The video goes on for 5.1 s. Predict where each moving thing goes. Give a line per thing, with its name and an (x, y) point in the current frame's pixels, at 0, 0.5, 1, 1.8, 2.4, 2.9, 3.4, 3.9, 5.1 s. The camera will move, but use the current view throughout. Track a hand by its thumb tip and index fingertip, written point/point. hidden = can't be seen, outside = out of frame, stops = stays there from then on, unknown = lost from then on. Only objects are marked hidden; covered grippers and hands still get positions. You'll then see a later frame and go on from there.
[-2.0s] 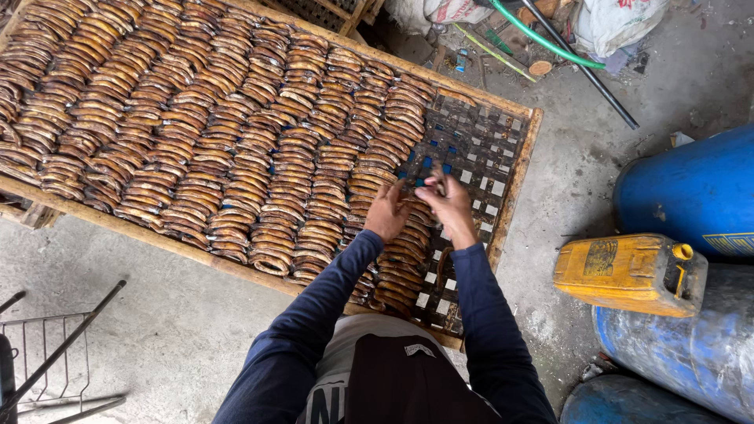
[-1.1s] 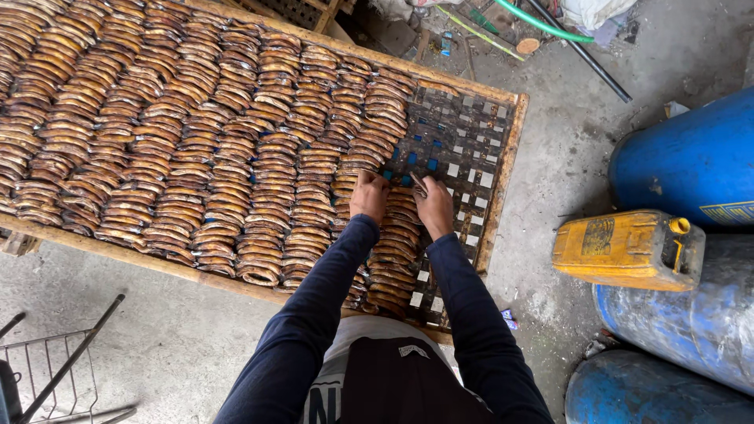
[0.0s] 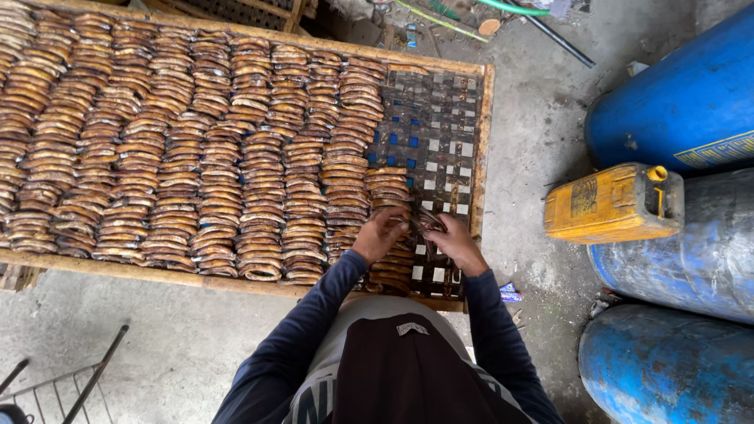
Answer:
bunch of dark dried banana slices: (429, 221) (416, 194) (415, 162) (425, 150) (404, 164) (485, 188) (458, 250) (442, 238) (422, 200)
golden dried banana slice: hidden (395, 193) (390, 168) (396, 174) (389, 168) stops
left hand: (402, 227)/(400, 212) (384, 194)/(382, 192) (371, 175)/(367, 172) (388, 167)/(383, 162) (374, 171)/(368, 162) (364, 179)/(362, 174) (417, 243)/(418, 238) (432, 252)/(430, 245) (369, 209)/(370, 206)
right hand: (426, 233)/(428, 228) (408, 206)/(409, 202) (408, 172)/(409, 168) (410, 165)/(411, 158) (402, 172)/(407, 163) (468, 192)/(473, 192) (463, 255)/(458, 243) (441, 243)/(443, 227) (410, 209)/(409, 206)

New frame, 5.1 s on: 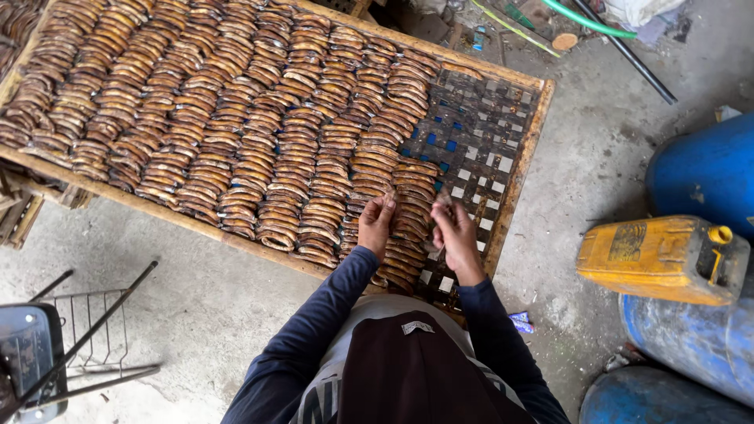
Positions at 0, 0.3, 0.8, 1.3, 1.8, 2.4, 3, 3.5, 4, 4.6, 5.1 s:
bunch of dark dried banana slices: (447, 206) (412, 202) (398, 213) (337, 220) (181, 281) (94, 309) outside outside hidden hidden hidden
left hand: (393, 204)/(394, 201) (394, 208)/(410, 198) (392, 235)/(386, 228) (334, 247)/(332, 245) (174, 283)/(182, 268) (68, 315)/(76, 305) outside outside outside (8, 245)/(2, 231) outside/(1, 237)
right hand: (432, 212)/(432, 209) (410, 203)/(411, 196) (412, 185)/(402, 190) (331, 199)/(332, 202) (174, 277)/(167, 283) (90, 272)/(85, 273) (102, 246)/(99, 242) (91, 261)/(90, 254) (48, 198)/(41, 190) (26, 219)/(16, 221) (31, 217)/(34, 219)

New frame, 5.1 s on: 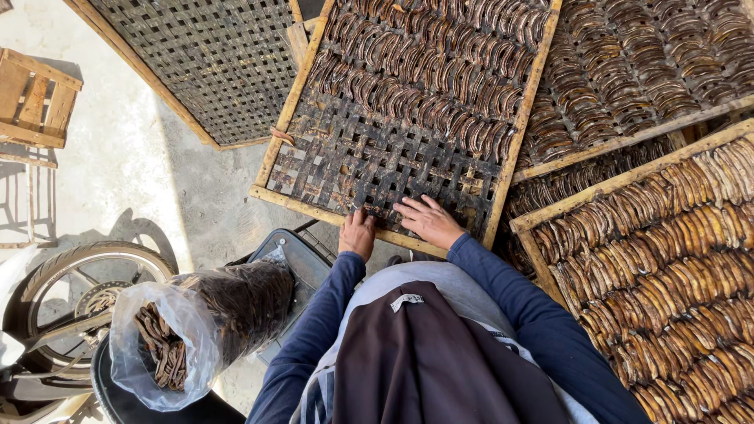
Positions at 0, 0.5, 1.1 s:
left hand: (373, 224)/(374, 218) (379, 215)/(378, 211) (396, 201)/(405, 199)
right hand: (411, 228)/(407, 227) (423, 207)/(423, 201) (399, 220)/(394, 208)

